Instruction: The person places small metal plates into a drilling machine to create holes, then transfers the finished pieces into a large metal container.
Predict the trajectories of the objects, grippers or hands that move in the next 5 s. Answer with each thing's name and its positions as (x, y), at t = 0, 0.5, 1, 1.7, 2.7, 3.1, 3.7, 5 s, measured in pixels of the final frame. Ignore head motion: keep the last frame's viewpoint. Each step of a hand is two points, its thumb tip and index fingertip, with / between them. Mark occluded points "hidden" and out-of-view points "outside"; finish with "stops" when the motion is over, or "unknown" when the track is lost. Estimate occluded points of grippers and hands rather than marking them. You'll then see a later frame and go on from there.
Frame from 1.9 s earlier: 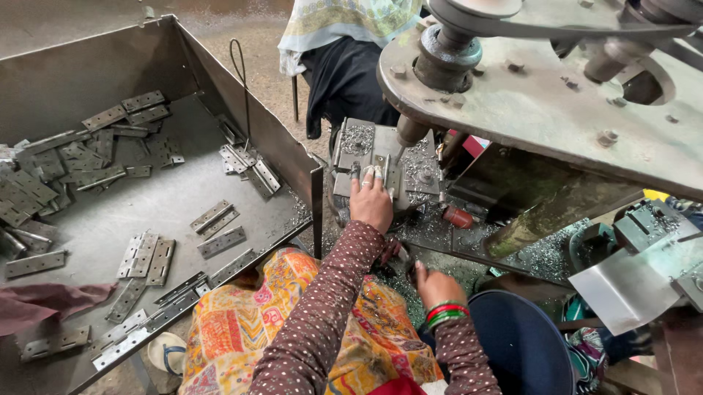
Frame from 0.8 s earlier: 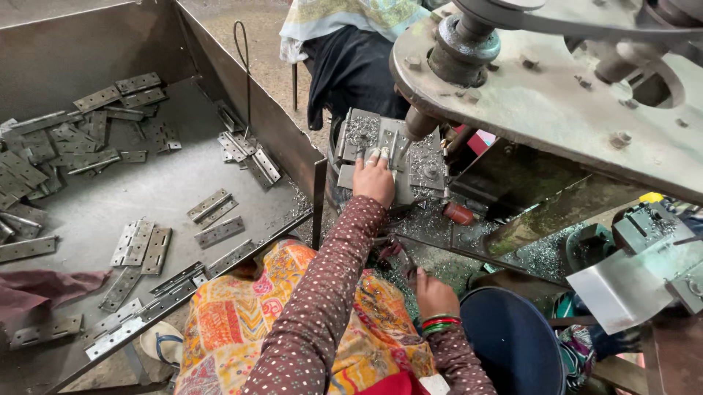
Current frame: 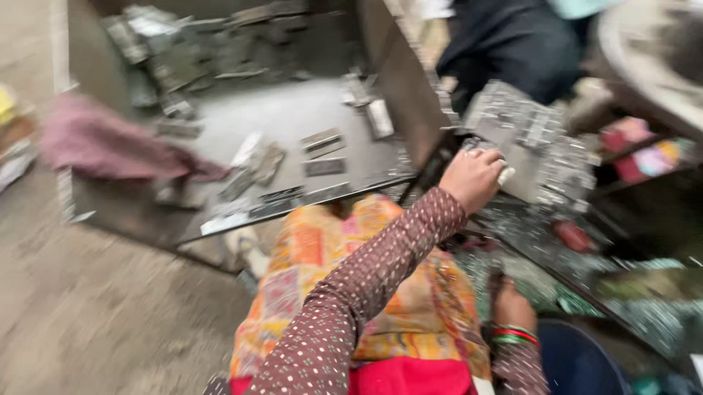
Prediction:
steel hinge with holes: (538, 129) (538, 129) (538, 129) (538, 129) (539, 111) hidden hidden hidden
steel hinge with holes: hidden (277, 178) (500, 168) (510, 166) (516, 145) (525, 134) (524, 139) (529, 141)
left hand: (501, 178)/(500, 171) (266, 172)/(269, 168) (485, 182)/(487, 158) (503, 187)/(497, 180) (505, 175)/(502, 170) (508, 167)/(503, 163) (502, 175)/(496, 175) (506, 190)/(514, 166)
right hand: (502, 281)/(507, 283) (515, 268)/(514, 291) (508, 275)/(502, 295) (512, 268)/(508, 297) (512, 274)/(502, 302) (511, 267)/(502, 289) (511, 270)/(503, 298) (511, 265)/(506, 292)

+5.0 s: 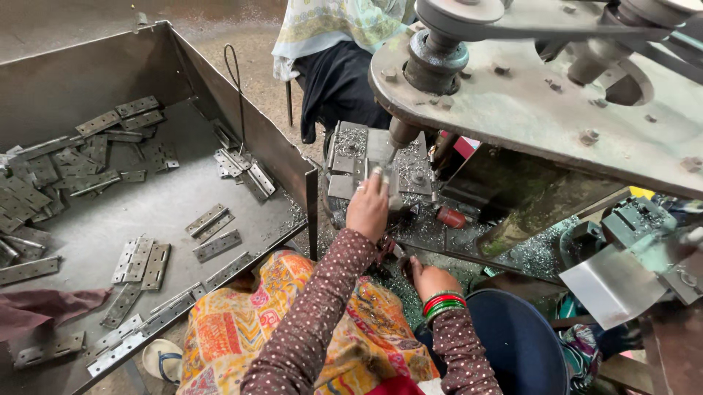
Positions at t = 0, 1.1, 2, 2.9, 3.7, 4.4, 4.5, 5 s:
steel hinge with holes: (380, 151) (380, 169) (381, 158) (379, 152) stops
cloth-wrapped drill lever: (400, 258) (401, 260) (403, 254) (397, 270) (416, 241) stops
orange patchwork cloth: (297, 329) (297, 329) (297, 329) (297, 329) (297, 329) (292, 339) (285, 351) outside
left hand: (384, 196)/(381, 174) (388, 190)/(379, 186) (383, 184)/(380, 182) (379, 187)/(375, 183) (262, 306)/(266, 277) outside/(325, 381) outside/(344, 391) outside
right hand: (415, 256)/(424, 281) (417, 260)/(427, 285) (419, 249)/(427, 274) (414, 267)/(417, 284) (438, 304)/(435, 302) (517, 323)/(511, 313) (506, 366)/(499, 360) outside/(546, 386)

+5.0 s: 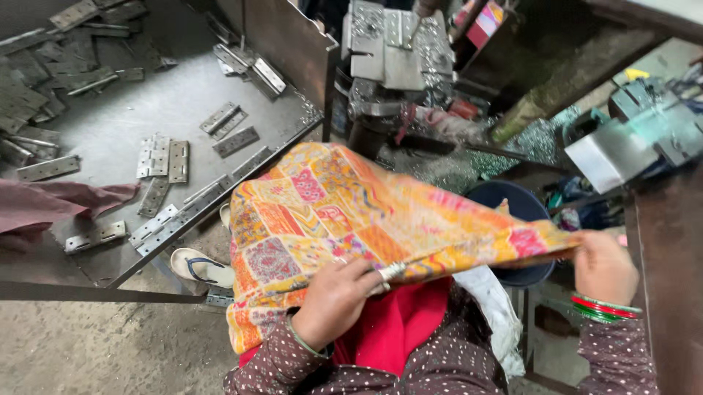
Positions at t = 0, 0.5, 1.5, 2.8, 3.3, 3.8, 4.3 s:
looped wire rake tool: (243, 9) (243, 9) (243, 9) (243, 9) outside (206, 63) (208, 195)
orange patchwork cloth: (346, 225) (368, 222) (322, 200) stops
left hand: (371, 294)/(385, 284) (379, 296)/(391, 285) (345, 284)/(344, 262) (239, 196)/(251, 187) unknown
right hand: (568, 256)/(562, 247) (587, 288)/(582, 279) (373, 281)/(352, 262) (245, 29)/outside outside (231, 130)/(210, 120) (244, 107)/(235, 93)

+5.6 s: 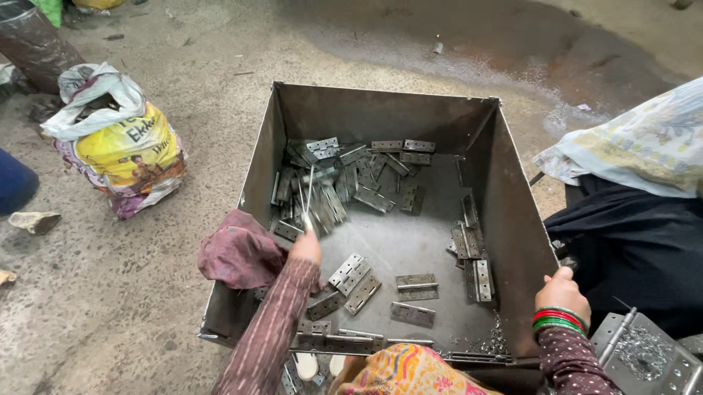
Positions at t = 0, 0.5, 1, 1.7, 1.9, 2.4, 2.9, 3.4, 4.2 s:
looped wire rake tool: (306, 208) (293, 167) (324, 213) (370, 177) (347, 213) (366, 167) (393, 265) (429, 180) (411, 206)
left hand: (311, 238)/(309, 236) (300, 182)/(299, 185) (321, 240)/(317, 240) (377, 193)/(371, 199) (344, 246)/(343, 247) (372, 179)/(366, 180) (379, 301)/(379, 294) (433, 195)/(428, 197) (392, 233)/(394, 225)
right hand: (548, 276)/(566, 284) (548, 276)/(566, 284) (545, 277)/(562, 285) (540, 275)/(556, 283) (543, 275)/(557, 283) (538, 275)/(553, 283) (534, 276)/(550, 284) (530, 279)/(544, 287) (535, 276)/(549, 284)

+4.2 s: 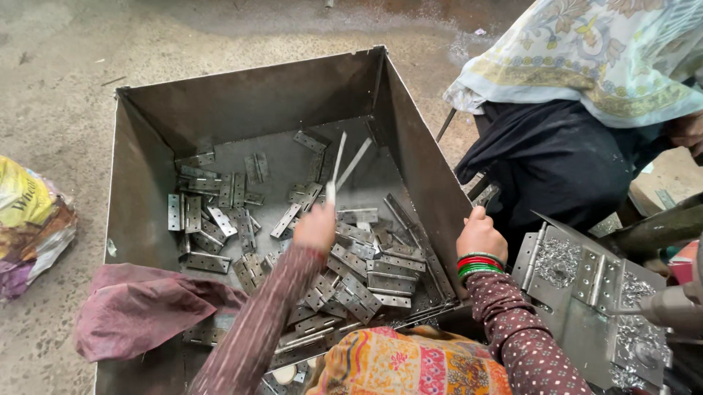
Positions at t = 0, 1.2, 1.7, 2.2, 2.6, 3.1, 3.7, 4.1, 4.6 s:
looped wire rake tool: (335, 184) (197, 178) (213, 225) (228, 284) (265, 197) (294, 251) (324, 286) (366, 191) (374, 265)
left hand: (325, 218)/(325, 208) (209, 197)/(204, 195) (225, 248)/(225, 248) (249, 344)/(239, 321) (277, 213)/(273, 213) (294, 309)/(292, 290) (319, 329)/(316, 302) (369, 212)/(365, 212) (358, 315)/(360, 293)
right hand: (466, 218)/(479, 222) (480, 219)/(496, 222) (478, 211)/(493, 219) (476, 213)/(492, 217) (478, 213)/(493, 216) (471, 214)/(487, 215) (469, 216)/(484, 218) (467, 218)/(482, 220) (464, 220)/(475, 213)

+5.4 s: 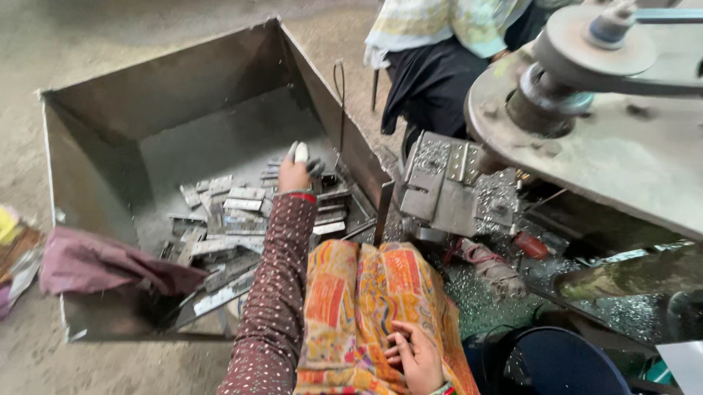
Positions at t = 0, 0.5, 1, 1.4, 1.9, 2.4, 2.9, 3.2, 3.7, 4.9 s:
steel hinge with holes: hidden hidden hidden hidden hidden hidden (289, 216) (313, 209) (457, 211) (453, 190)
cloth-wrapped drill lever: (490, 267) (490, 267) (490, 267) (490, 267) (490, 267) (490, 267) (490, 267) (490, 267) (485, 257) (453, 300)
left hand: (303, 154)/(299, 140) (245, 272)/(241, 253) (256, 263)/(238, 251) (257, 278)/(244, 255) (250, 310)/(254, 282) (263, 288)/(265, 266) (288, 235)/(288, 227) (313, 221)/(305, 213) (453, 244)/(457, 225) (446, 218)/(442, 215)
right hand: (401, 340)/(396, 327) (415, 338)/(407, 327) outside outside outside/(423, 367) outside/(430, 366) outside/(474, 375) (527, 326)/(533, 308) (472, 262)/(487, 275) (447, 317)/(468, 316)

